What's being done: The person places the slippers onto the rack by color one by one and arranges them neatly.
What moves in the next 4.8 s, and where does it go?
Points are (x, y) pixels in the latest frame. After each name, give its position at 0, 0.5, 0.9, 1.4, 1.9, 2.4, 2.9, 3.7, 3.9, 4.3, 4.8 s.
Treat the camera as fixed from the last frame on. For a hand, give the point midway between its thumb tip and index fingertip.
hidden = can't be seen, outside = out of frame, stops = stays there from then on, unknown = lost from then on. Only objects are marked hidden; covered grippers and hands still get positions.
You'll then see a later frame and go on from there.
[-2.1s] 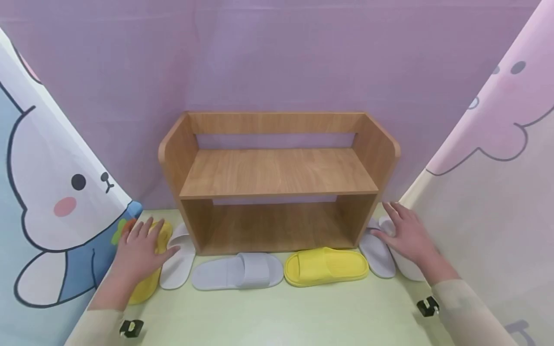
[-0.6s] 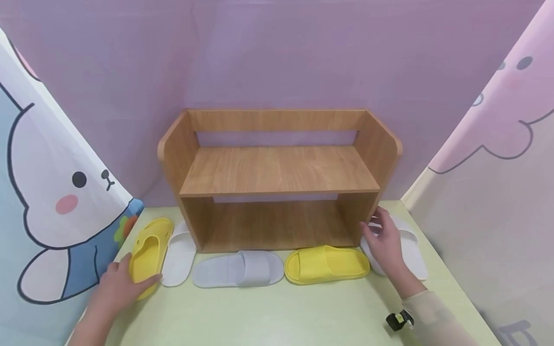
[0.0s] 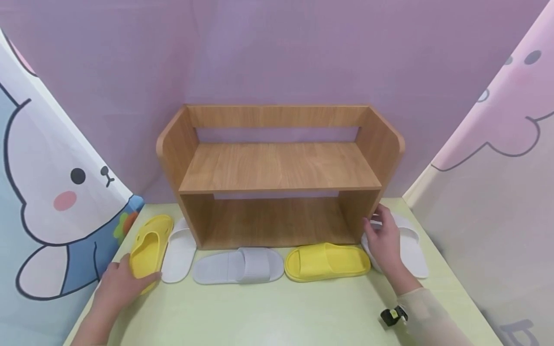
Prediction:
yellow slipper: (150, 253) (145, 240) (139, 227) (136, 211) (131, 198) (128, 187) (125, 175) (122, 155) (139, 155) (171, 155) (193, 155)
left hand: (140, 267) (132, 256) (126, 247) (125, 231) (121, 220) (119, 209) (117, 198) (112, 186) (125, 184) (156, 181) (179, 179)

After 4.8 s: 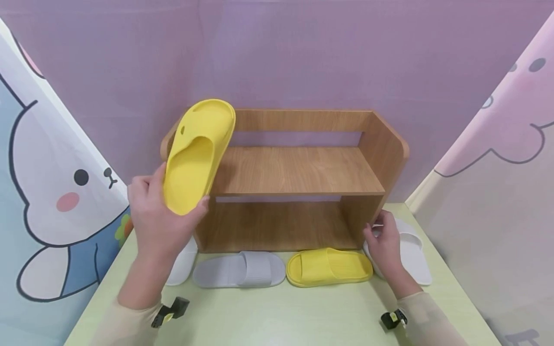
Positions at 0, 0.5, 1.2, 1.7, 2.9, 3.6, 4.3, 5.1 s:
yellow slipper: (197, 157) (207, 158) (213, 165) (216, 169) stops
left hand: (183, 181) (196, 179) (203, 183) (207, 183) (210, 179) (206, 189) (183, 208) (179, 213)

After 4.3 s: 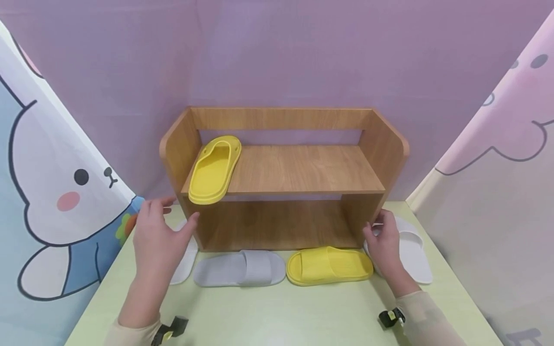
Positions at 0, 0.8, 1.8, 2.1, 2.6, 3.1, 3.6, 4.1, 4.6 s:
left hand: (183, 208) (178, 212) (191, 224) stops
right hand: (370, 220) (369, 220) (369, 220) (369, 220) (367, 227) (354, 252) (342, 264) (344, 267) (343, 269)

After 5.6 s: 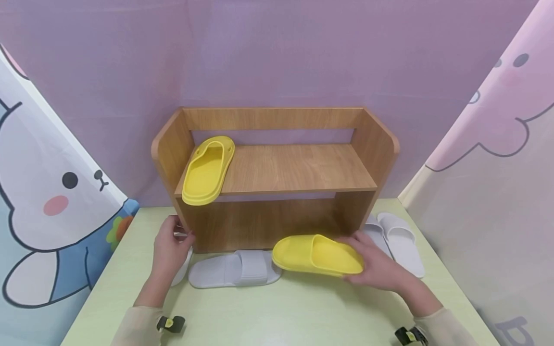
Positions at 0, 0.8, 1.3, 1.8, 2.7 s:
yellow slipper: (318, 256) (308, 233) (300, 226) (296, 221) (287, 175)
right hand: (338, 261) (330, 245) (325, 239) (323, 234) (307, 190)

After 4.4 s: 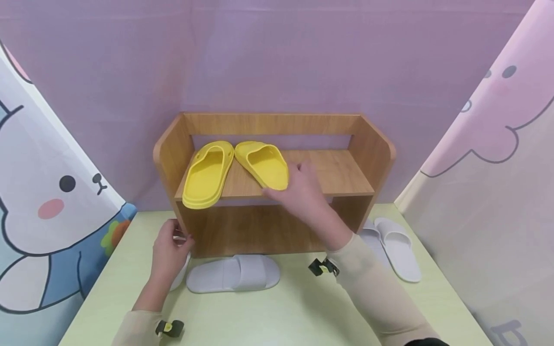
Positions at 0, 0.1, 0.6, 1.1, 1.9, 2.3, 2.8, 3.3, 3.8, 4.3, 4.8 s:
yellow slipper: (263, 166) (262, 166) (256, 171) (251, 173) stops
right hand: (271, 179) (268, 183) (257, 197) (247, 197) (239, 195) (239, 194) (245, 193) (262, 190) (283, 202) (306, 216) (328, 234)

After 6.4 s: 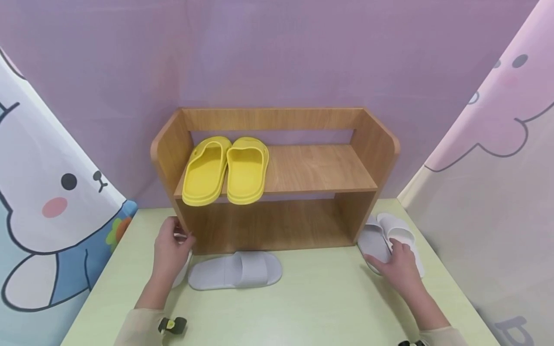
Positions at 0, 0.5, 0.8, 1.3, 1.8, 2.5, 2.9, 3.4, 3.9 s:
light gray slipper: (374, 244) (372, 244) (372, 244) (372, 243) (371, 243) (378, 229) (385, 217) (393, 207) (402, 195)
right hand: (378, 249) (373, 252) (372, 252) (370, 252) (369, 254) (377, 240) (382, 232) (389, 224) (396, 214)

